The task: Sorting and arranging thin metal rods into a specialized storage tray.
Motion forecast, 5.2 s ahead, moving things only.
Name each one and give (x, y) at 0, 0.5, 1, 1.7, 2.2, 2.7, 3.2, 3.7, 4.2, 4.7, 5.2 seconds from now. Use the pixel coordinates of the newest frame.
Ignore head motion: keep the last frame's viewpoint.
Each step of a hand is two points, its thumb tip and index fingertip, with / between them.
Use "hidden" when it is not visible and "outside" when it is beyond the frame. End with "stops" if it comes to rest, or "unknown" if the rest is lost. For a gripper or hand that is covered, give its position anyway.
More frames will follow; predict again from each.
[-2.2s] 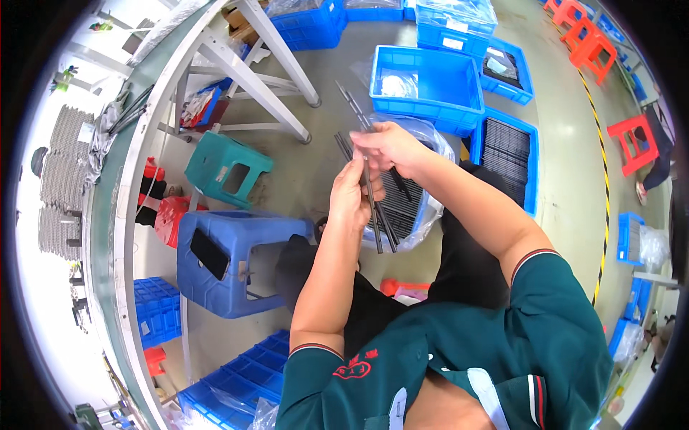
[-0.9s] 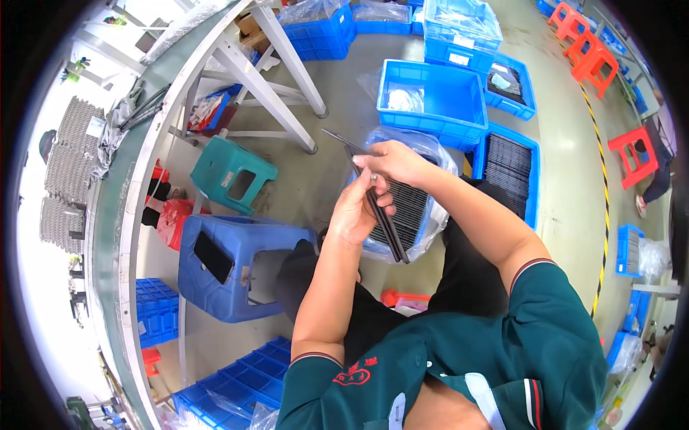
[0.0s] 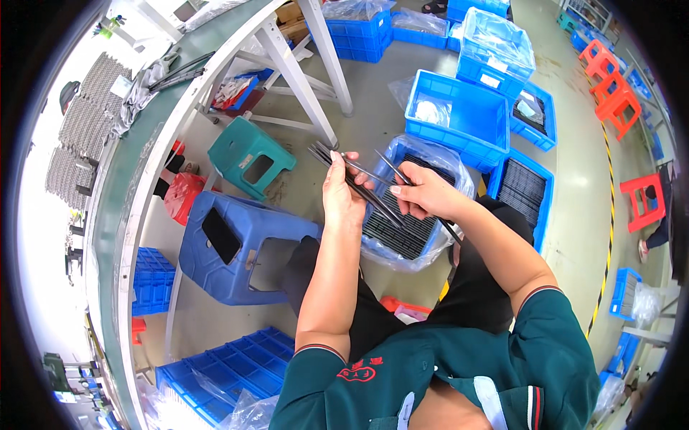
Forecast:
bundle of thin black metal rods: (361, 188) (379, 193) (395, 207) (401, 214) (362, 193) (369, 193) (384, 195) (387, 206) (393, 216) (403, 198) (400, 176)
small metal ring gauge: (342, 157) hidden hidden (400, 181) (347, 158) (354, 159) (368, 169) (383, 179) (398, 190) (402, 169) (330, 172)
left hand: (334, 153)/(352, 157) (368, 157)/(380, 170) (397, 169)/(405, 187) (390, 171)/(402, 188) (340, 155)/(356, 162) (345, 155)/(364, 161) (371, 159)/(387, 168) (379, 162)/(389, 178) (395, 180)/(403, 197) (388, 156)/(401, 172) (320, 163)/(337, 175)
right hand: (394, 188)/(403, 188) (385, 168)/(391, 178) (398, 133)/(401, 145) (388, 160)/(401, 169) (394, 175)/(380, 166) (393, 186)/(381, 164) (387, 172)/(379, 148) (380, 149)/(379, 163) (446, 101)/(445, 116) (375, 145)/(373, 165) (379, 156)/(390, 165)

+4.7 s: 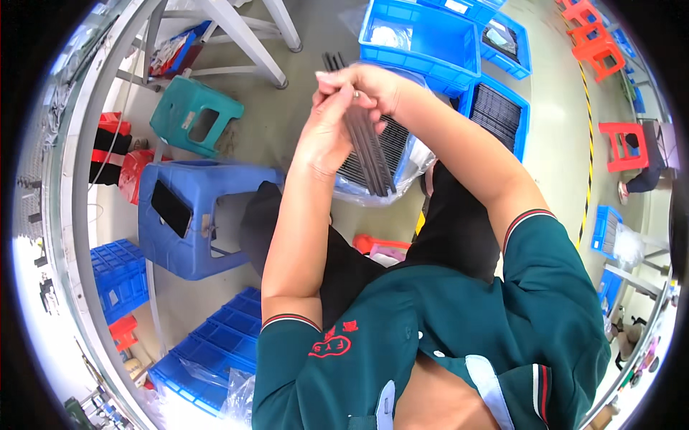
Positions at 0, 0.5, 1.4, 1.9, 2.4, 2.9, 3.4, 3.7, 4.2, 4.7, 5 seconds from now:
bundle of thin black metal rods: (361, 129) (357, 106) hidden hidden hidden hidden hidden hidden hidden hidden hidden
bundle of thin black metal rods: hidden hidden hidden hidden hidden hidden hidden hidden (489, 147) (486, 155) (485, 120)
small metal ring gauge: (355, 95) (266, 111) (253, 132) (253, 134) (263, 129) (295, 102) (329, 107) (326, 115) (337, 111) (338, 108) (332, 101)
left hand: (336, 82)/(355, 98) (252, 104)/(275, 114) (232, 129)/(264, 137) (233, 129)/(264, 141) (241, 122)/(270, 136) (288, 93)/(305, 110) (321, 98)/(333, 114) (318, 108)/(330, 120) (327, 103)/(340, 116) (330, 99)/(343, 113) (324, 92)/(339, 107)
right hand: (320, 73)/(320, 96) (330, 87)/(344, 95) (360, 157)/(369, 150) (337, 150)/(335, 147) (332, 153)/(332, 150) (466, 93)/(461, 87) (498, 159)/(500, 154) (490, 149)/(493, 143) (489, 143)/(491, 142) (486, 160)/(491, 159) (479, 120)/(483, 124)

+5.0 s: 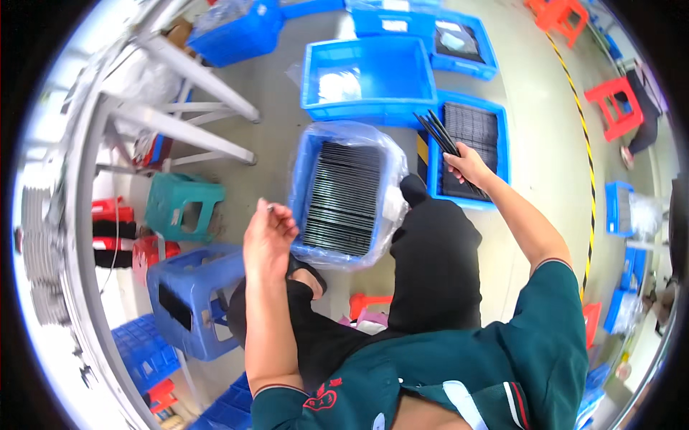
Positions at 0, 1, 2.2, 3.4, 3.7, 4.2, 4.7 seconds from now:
bundle of thin black metal rods: (452, 154) (280, 231) (329, 119) (294, 235) (302, 231) (299, 227) (298, 190)
small metal ring gauge: (270, 209) (212, 230) hidden (228, 229) hidden hidden hidden
left hand: (260, 202)/(278, 212) (201, 230)/(219, 224) (314, 237)/(325, 251) (213, 229)/(233, 225) (228, 223)/(247, 221) (256, 217)/(274, 226) (288, 220)/(305, 235)
right hand: (445, 157)/(451, 159) (277, 257)/(285, 251) (308, 105)/(323, 117) (283, 244)/(299, 238) (284, 237)/(299, 233) (271, 221)/(285, 230) (275, 181)/(289, 188)

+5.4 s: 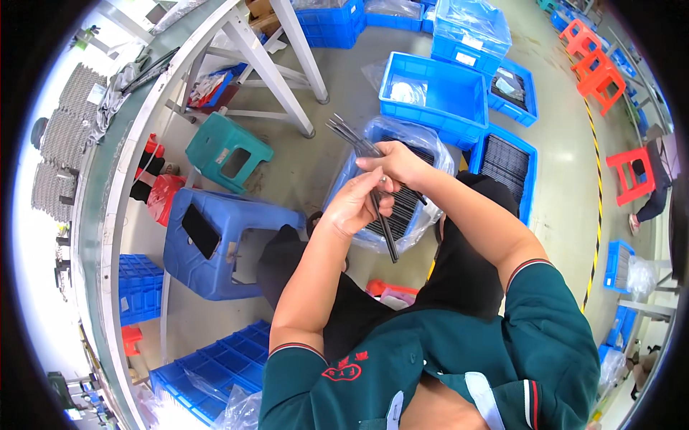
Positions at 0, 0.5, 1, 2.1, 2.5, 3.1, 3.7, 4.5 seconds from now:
bundle of thin black metal rods: (377, 161) (389, 166) (389, 176) (404, 136) (414, 133) (395, 164) (390, 176) (385, 149)
small metal ring gauge: (384, 177) (322, 150) (323, 147) (361, 166) (375, 174) hidden hidden hidden
left hand: (375, 166)/(385, 186) (313, 145)/(330, 154) (312, 142)/(332, 147) (383, 166)/(390, 185) (370, 163)/(379, 180) (334, 149)/(351, 161) (332, 146)/(349, 153) (367, 154)/(376, 173)
right hand: (361, 159)/(372, 166) (375, 166)/(383, 165) (373, 174)/(383, 176) (388, 110)/(395, 123) (398, 109)/(405, 124) (373, 148)/(381, 156) (370, 168)/(381, 174) (366, 137)/(372, 151)

